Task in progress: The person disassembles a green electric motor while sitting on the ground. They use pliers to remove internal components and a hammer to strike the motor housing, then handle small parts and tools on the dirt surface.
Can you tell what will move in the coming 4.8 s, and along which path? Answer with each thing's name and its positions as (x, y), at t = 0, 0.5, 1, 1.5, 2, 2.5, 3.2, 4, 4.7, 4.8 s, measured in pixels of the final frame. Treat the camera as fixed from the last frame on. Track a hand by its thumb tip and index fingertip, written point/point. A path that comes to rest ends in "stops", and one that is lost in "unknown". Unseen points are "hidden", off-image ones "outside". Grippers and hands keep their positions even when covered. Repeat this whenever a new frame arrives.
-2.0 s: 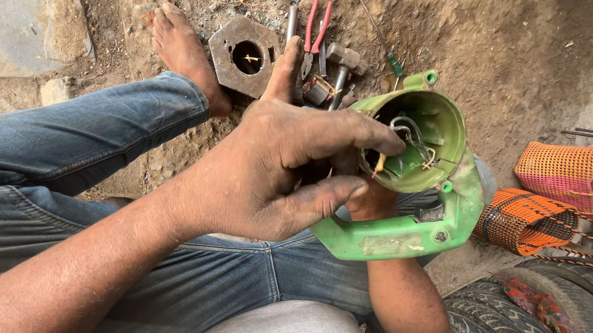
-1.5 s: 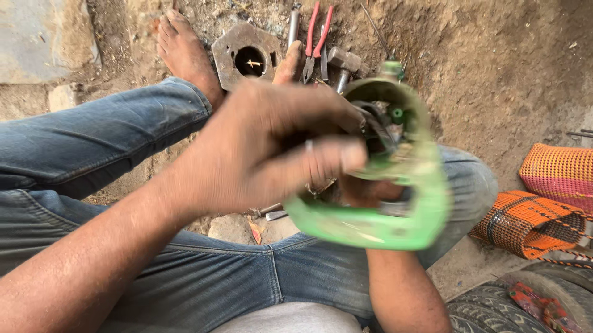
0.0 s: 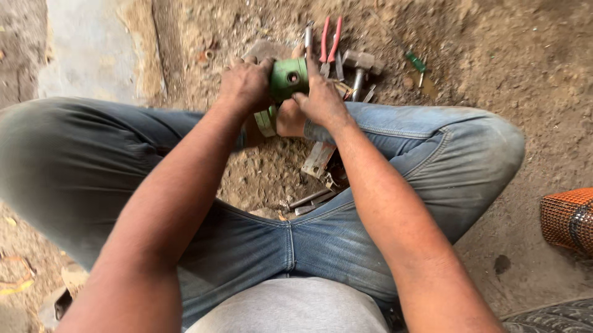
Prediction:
green motor housing: (283, 85) (265, 79) (243, 66) (259, 71) (260, 67) (260, 60) (254, 67) stops
hammer with steel pipe handle: (309, 41) (309, 41) (309, 41) (309, 41) (309, 41) (309, 41) (309, 41) (312, 38) (374, 44) (385, 10)
steel chisel: (339, 67) (339, 67) (339, 67) (339, 67) (339, 67) (341, 62) (309, 46) (262, 22) (266, 12) (269, 3)
left hand: (279, 101)/(271, 58) (268, 104)/(245, 61) (241, 90)/(223, 62) (258, 99)/(245, 57) (259, 101)/(243, 59) (256, 97)/(244, 55) (276, 49)/(260, 10) (263, 13)/(265, 11) (273, 4)/(273, 5) outside
right hand: (290, 94)/(311, 41) (275, 89)/(281, 36) (288, 85)/(298, 65) (300, 83)/(307, 68) (358, 19)/(360, 20) (328, 59)/(335, 53) (319, 19)/(327, 10) (316, 39)/(299, 30) (409, 38)/(420, 28) (422, 28)/(432, 18)

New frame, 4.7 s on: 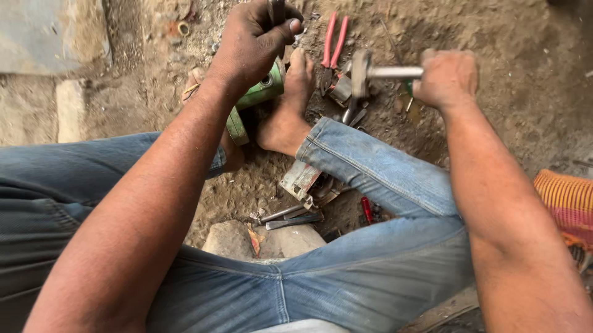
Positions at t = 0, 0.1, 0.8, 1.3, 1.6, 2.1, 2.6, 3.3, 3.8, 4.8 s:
hammer with steel pipe handle: (380, 72) (404, 44) (404, 114) (381, 109) (431, 105) (353, 121) (365, 103) (380, 140) (339, 124) (327, 90)
steel chisel: (276, 13) (286, 10) (259, 56) (275, 66) (288, 76) (271, 73) (269, 60) (290, 96) (293, 83) (277, 43)
left hand: (298, 23)/(297, 22) (306, 14)/(306, 10) (279, 79)/(279, 68) (284, 85)/(283, 72) (284, 87)/(292, 76) (283, 85)/(286, 70) (283, 75)/(281, 63) (281, 97)/(288, 90) (284, 86)/(293, 78) (284, 61)/(281, 47)
right hand: (420, 83)/(433, 76) (439, 82)/(451, 74) (363, 124)/(367, 129) (347, 124)/(351, 128) (389, 121)/(388, 133) (325, 135)/(327, 139) (338, 116)/(340, 126) (341, 156)/(342, 148) (317, 140)/(320, 154) (318, 111)/(321, 108)

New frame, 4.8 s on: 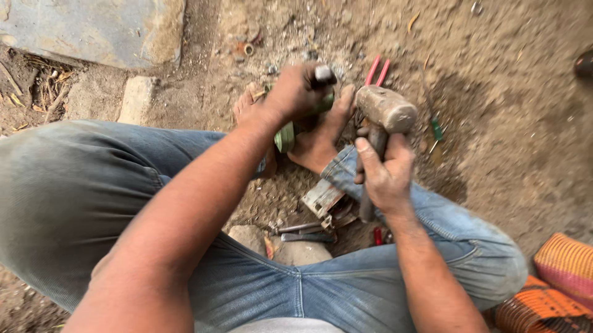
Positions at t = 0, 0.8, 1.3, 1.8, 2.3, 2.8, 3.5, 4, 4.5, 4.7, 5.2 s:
green motor housing: (292, 122) (292, 122) (316, 110) (313, 111) (289, 101) (295, 118) stops
hammer with steel pipe handle: (382, 128) (392, 132) (473, 139) (397, 222) (364, 257) (367, 248) (367, 248) (367, 248) (367, 248) (367, 248) hidden
steel chisel: (322, 75) (334, 72) (344, 120) (353, 163) (362, 205) (368, 202) (359, 84) (292, 73) (326, 88) (332, 79) (334, 86)
left hand: (331, 93)/(331, 81) (336, 80)/(340, 71) (308, 107)/(307, 84) (292, 122)/(296, 89) (259, 99)/(269, 77) (277, 107)/(289, 89) (381, 85)/(371, 84) (314, 93)/(317, 87) (339, 107)/(341, 97) (342, 100)/(337, 90) (332, 107)/(332, 97)
right hand: (360, 142)/(363, 139) (374, 143)/(372, 147) (448, 145)/(443, 149) outside/(577, 300) (355, 256)/(355, 261) (363, 203)/(365, 211) (372, 169)/(375, 161) (367, 189)/(369, 190) (403, 193)/(403, 193) (424, 198)/(422, 197) outside

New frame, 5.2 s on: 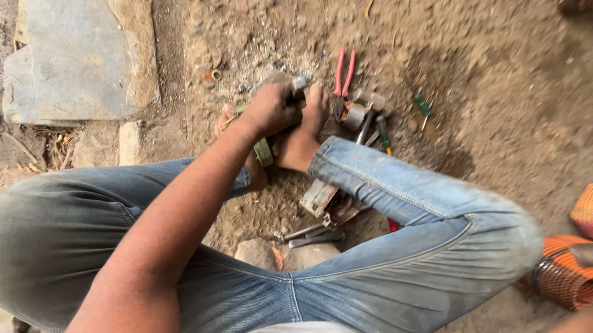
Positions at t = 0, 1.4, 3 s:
green motor housing: (261, 141) (261, 141) (262, 105)
hammer with steel pipe handle: hidden (418, 109) (375, 135)
steel chisel: (298, 86) (314, 136) hidden
left hand: (299, 106)/(296, 97) (303, 125)/(311, 124) (276, 106)/(266, 73)
right hand: outside (378, 140)/(373, 154) (359, 136)/(358, 149)

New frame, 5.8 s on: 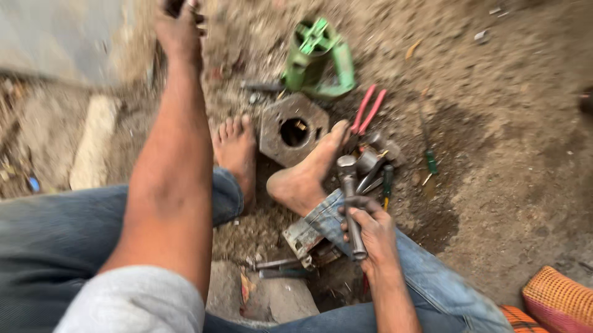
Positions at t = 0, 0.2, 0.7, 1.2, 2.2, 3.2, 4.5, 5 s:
small black and brass brush holder: (174, 7) outside (449, 89) (401, 238) (371, 244) (374, 248) (375, 246) (378, 243)
left hand: outside outside (437, 71)/(457, 65) (390, 251)/(407, 211) (373, 267)/(383, 239) (373, 273)/(387, 244) (368, 248)/(384, 230) (371, 251)/(377, 233)
right hand: (352, 210)/(349, 202) (346, 205)/(341, 200) (337, 197)/(359, 178) (345, 207)/(358, 189) (378, 258)/(383, 237) (388, 244)/(373, 233) (377, 262)/(369, 259) (377, 265)/(368, 258)

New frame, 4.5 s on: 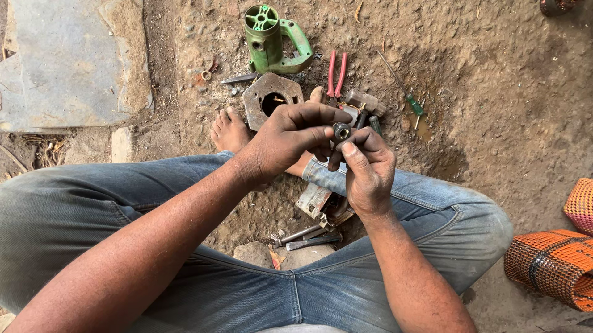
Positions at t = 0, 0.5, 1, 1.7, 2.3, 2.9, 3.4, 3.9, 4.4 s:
red-handled pliers: (335, 81) (335, 81) (335, 81) (337, 71) (343, 63) (354, 60) (364, 46) (388, 127) (322, 144)
small black and brass brush holder: (342, 132) (343, 128) (314, 83) (290, 59) (292, 64) (292, 69) (307, 67) (308, 74) (289, 70)
left hand: (333, 130)/(347, 119) (336, 132)/(343, 125) (309, 87)/(316, 70) (279, 57)/(303, 47) (282, 64)/(303, 51) (272, 63)/(303, 66) (288, 61)/(313, 67) (292, 71)/(316, 54) (278, 71)/(295, 50)
right hand: (348, 145)/(343, 148) (347, 145)/(342, 146) (395, 60)/(394, 67) (323, 87)/(342, 68) (339, 72)/(343, 57) (336, 78)/(335, 68) (359, 35)/(366, 31) (374, 143)/(363, 141) (314, 176)/(307, 174)

